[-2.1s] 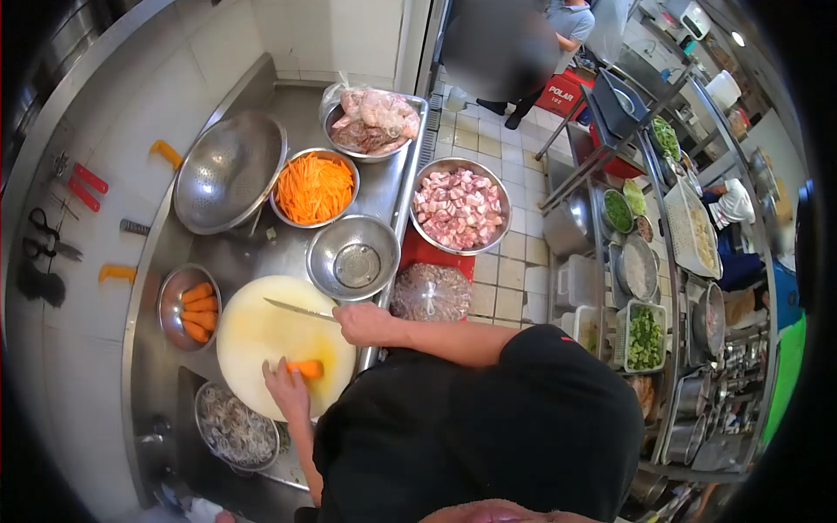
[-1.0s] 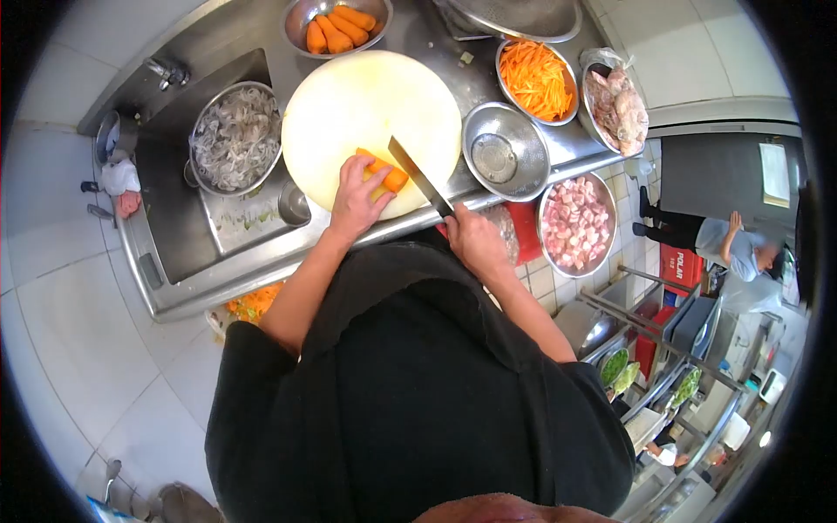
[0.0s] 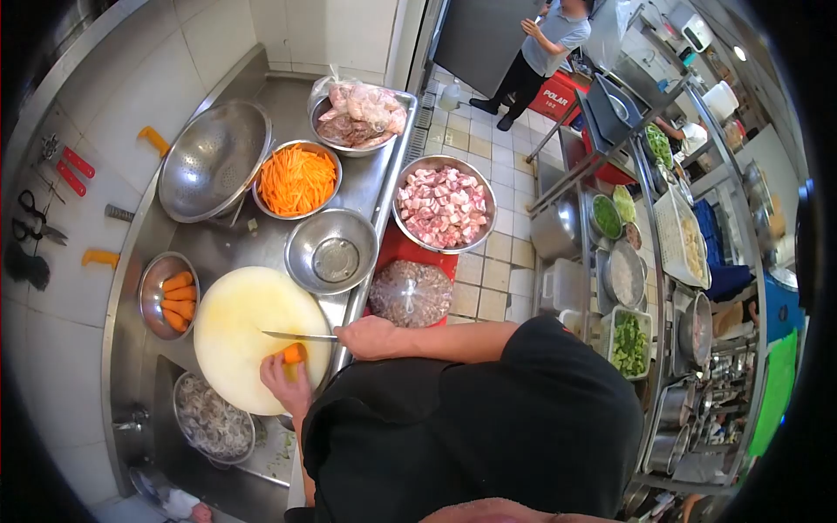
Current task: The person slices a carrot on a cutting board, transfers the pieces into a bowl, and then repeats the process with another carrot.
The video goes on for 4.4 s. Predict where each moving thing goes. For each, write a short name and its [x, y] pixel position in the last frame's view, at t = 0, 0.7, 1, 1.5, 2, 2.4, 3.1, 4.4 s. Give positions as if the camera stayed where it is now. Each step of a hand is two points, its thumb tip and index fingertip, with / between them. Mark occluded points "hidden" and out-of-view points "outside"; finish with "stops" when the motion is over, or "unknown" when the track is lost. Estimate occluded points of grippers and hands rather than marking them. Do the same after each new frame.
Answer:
cleaver with wooden handle: [306, 337] [307, 334] [304, 335] [305, 338] [293, 346] [291, 344] [290, 345] [280, 347]
right hand: [349, 343]/[347, 335] [349, 343]/[345, 334] [342, 340]/[344, 331] [343, 339]/[344, 331] [332, 341]/[332, 333] [333, 336]/[335, 333] [333, 344]/[333, 339] [314, 349]/[322, 341]

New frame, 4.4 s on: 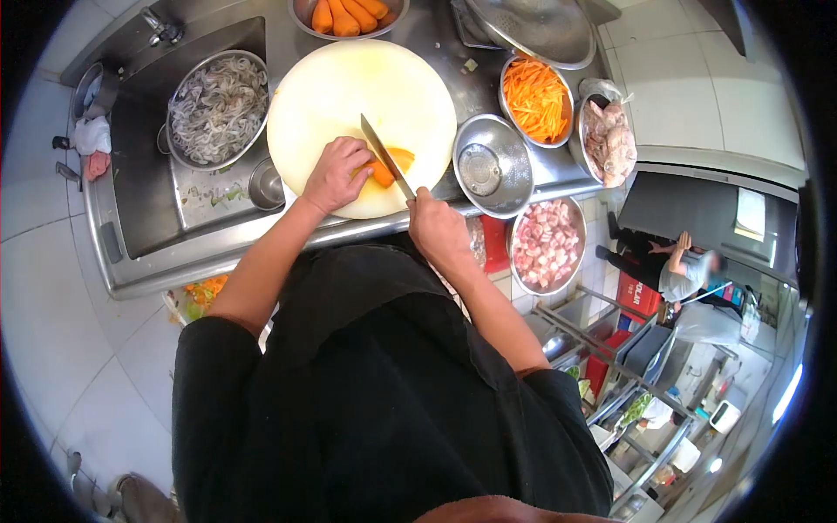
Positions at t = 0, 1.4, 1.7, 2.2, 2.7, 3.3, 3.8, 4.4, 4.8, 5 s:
left hand: [368, 171]/[371, 158] [367, 168]/[368, 158] [366, 167]/[369, 155] [367, 169]/[369, 160] [364, 165]/[366, 155] [361, 164]/[362, 155] [360, 163]/[364, 151] stops
right hand: [413, 204]/[423, 207] [406, 205]/[414, 209] [420, 229]/[429, 232] [405, 209]/[413, 210] [417, 227]/[425, 229] [411, 211]/[413, 207] [411, 229]/[422, 229] [415, 220]/[419, 217] [403, 216]/[408, 213] [406, 213]/[413, 212]

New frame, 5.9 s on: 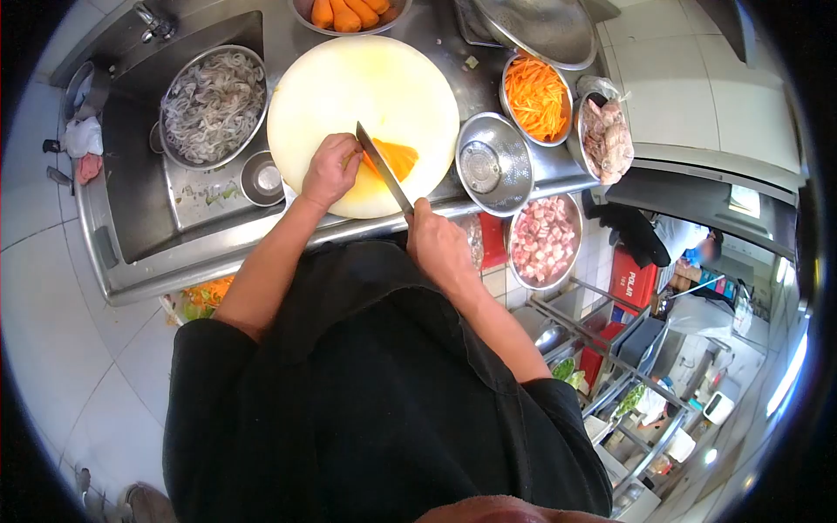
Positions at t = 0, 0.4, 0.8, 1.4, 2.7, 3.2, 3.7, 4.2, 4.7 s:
cleaver with wooden handle: [386, 171] [382, 171] [385, 170] [384, 171] [429, 101] stops
peeled carrot piece: [390, 160] [391, 159] [391, 160] [392, 158] [379, 157] [371, 154] [400, 164] [394, 170] [388, 169]
left hand: [358, 156]/[357, 150] [356, 156]/[356, 154] [357, 155]/[359, 152] [360, 156]/[361, 154] [361, 163]/[361, 150] [354, 162]/[357, 153] [405, 183]/[411, 141] [391, 188]/[400, 154] [385, 187]/[393, 153]
right hand: [419, 220]/[422, 220] [402, 211]/[411, 211] [415, 216]/[422, 217] [410, 210]/[417, 209] [401, 137]/[405, 133] [384, 149]/[383, 142] [418, 168]/[411, 148] [407, 186]/[413, 164] [472, 219]/[466, 216]

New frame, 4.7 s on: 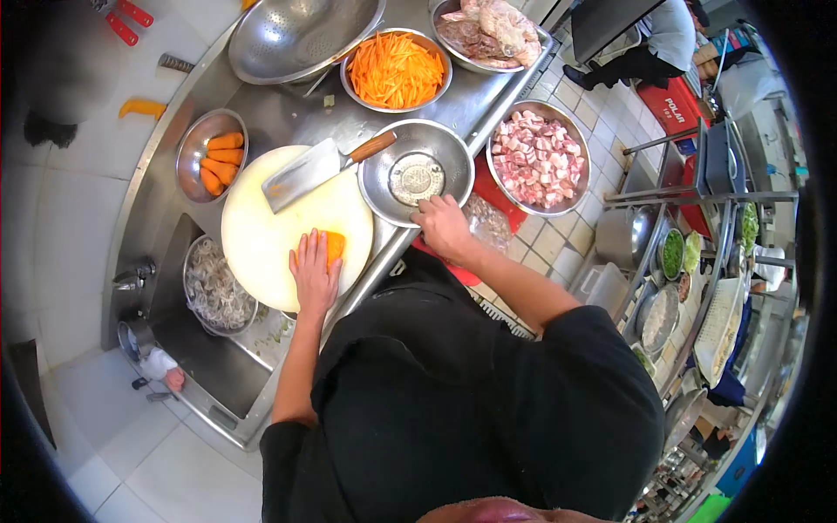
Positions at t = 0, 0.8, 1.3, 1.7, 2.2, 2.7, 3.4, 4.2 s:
cleaver with wooden handle: [318, 170] [318, 170] [318, 170] [318, 170] [319, 168] [336, 218] [349, 252] [335, 245]
peeled carrot piece: [328, 247] [328, 248] [330, 247] [326, 253] [315, 257] [318, 253] [309, 255] [308, 254]
left hand: [338, 261]/[321, 234] [347, 260]/[318, 232] [344, 251]/[322, 228] [339, 259]/[316, 234] [308, 280]/[295, 268] [325, 272]/[319, 255] [331, 258]/[327, 250] [331, 261]/[328, 251]
right hand: [423, 224]/[419, 224] [416, 208]/[416, 203] [353, 247]/[336, 231] [349, 246]/[336, 237] [354, 160]/[343, 152] [368, 246]/[372, 228] [374, 267]/[390, 267] [366, 262]/[380, 261]

